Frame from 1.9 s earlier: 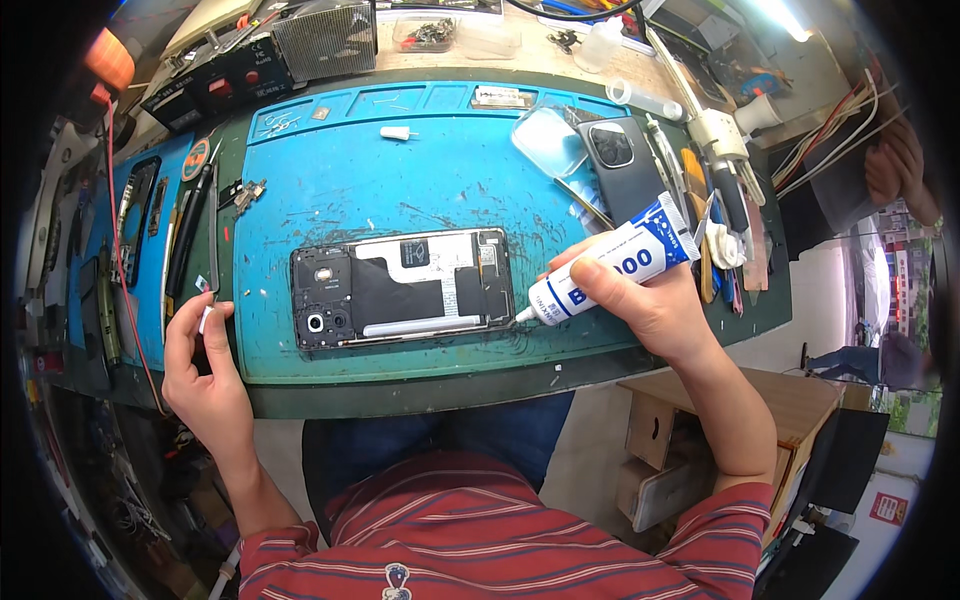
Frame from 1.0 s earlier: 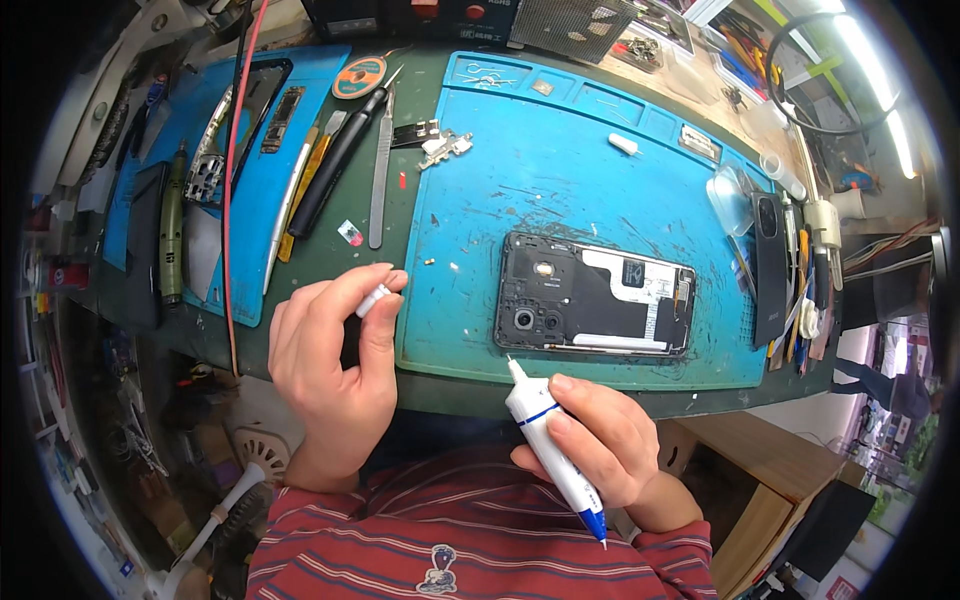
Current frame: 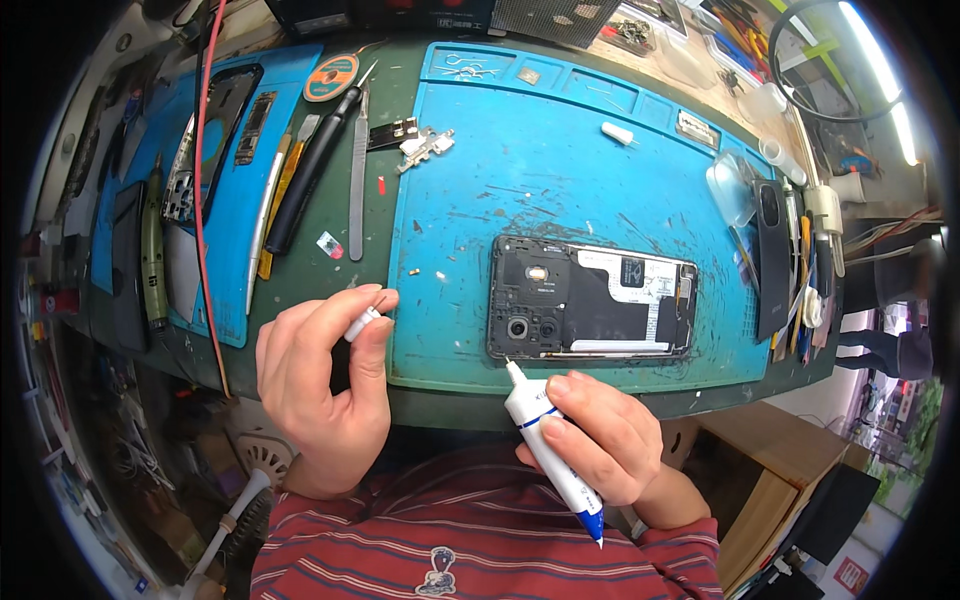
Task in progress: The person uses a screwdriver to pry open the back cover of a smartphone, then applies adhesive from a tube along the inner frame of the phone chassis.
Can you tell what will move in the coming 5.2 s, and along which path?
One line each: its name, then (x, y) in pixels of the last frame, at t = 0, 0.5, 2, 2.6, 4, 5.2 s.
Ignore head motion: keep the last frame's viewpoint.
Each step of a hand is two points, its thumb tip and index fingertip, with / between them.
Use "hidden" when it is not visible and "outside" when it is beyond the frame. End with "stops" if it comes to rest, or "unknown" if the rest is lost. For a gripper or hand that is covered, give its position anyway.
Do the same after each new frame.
white and blue B-7000 glue tube: (555, 451) (554, 453) (595, 449) hidden (641, 443) (648, 442)
small white glue cap: (362, 322) (358, 321) (348, 314) (340, 310) (323, 305) (315, 299)
left hand: (387, 313)/(371, 290) (380, 309)/(365, 289) (366, 302)/(357, 284) (356, 299)/(350, 280) (335, 295)/(325, 273) (327, 291)/(316, 266)
right hand: (518, 436)/(536, 413) (520, 433)/(536, 415) (561, 429)/(582, 409) unknown

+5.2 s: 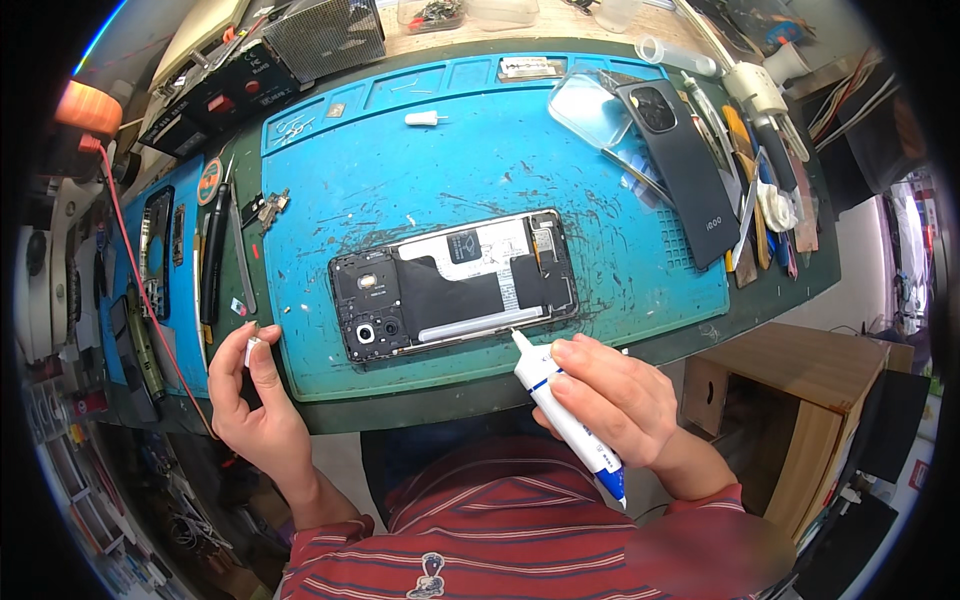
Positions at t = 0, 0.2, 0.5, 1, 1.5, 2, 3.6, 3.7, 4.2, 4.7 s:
white and blue B-7000 glue tube: (570, 418) (571, 419) (577, 418) (583, 415) (589, 412) (595, 412) (617, 405) (618, 406) (842, 365) (640, 397)
small white glue cap: (250, 349) (251, 350) (251, 350) (250, 350) (249, 349) (250, 348) (245, 347) (245, 347) (241, 350) (548, 446)
right hand: (535, 403)/(546, 376) (537, 403)/(548, 375) (540, 403)/(554, 373) (544, 400)/(561, 369) (552, 399)/(569, 366) (558, 397)/(575, 364) (578, 388)/(603, 356) (578, 388)/(605, 353) (847, 374)/(853, 332) (659, 391)/(648, 383)

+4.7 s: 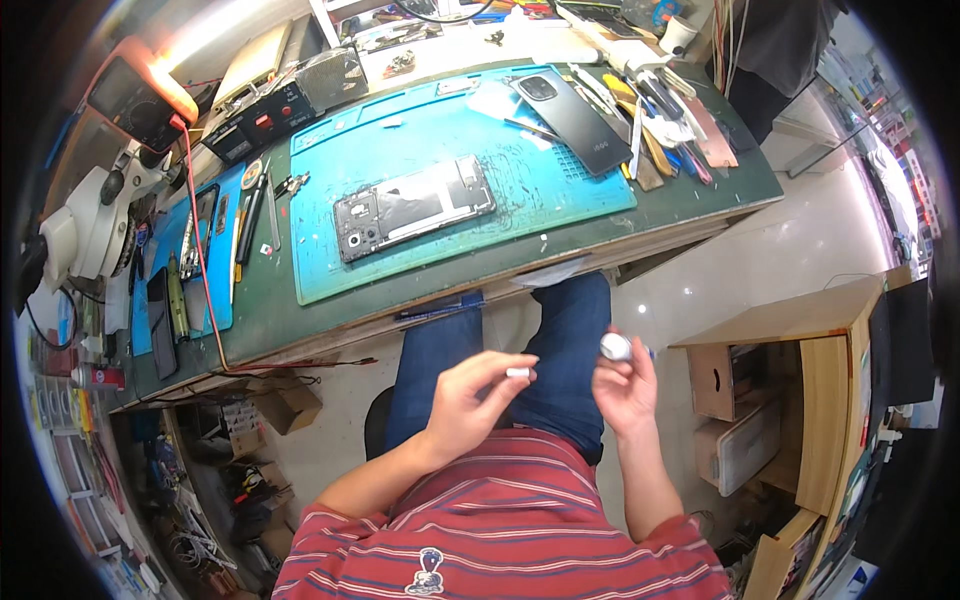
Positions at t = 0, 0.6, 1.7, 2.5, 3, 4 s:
white and blue B-7000 glue tube: (617, 348) (554, 338) (544, 342) (563, 346) (590, 348) (624, 372)
small white glue cap: (518, 372) (491, 330) (485, 331) (499, 350) (519, 351) (554, 386)
left hand: (522, 381)/(528, 360) (495, 333)/(508, 317) (491, 335)/(497, 317) (511, 356)/(513, 330) (521, 371)/(528, 328) (558, 394)/(556, 391)
right hand: (634, 339)/(621, 332) (577, 322)/(545, 324) (562, 325)/(538, 334) (554, 338)/(539, 325) (556, 359)/(571, 326) (582, 396)/(605, 353)

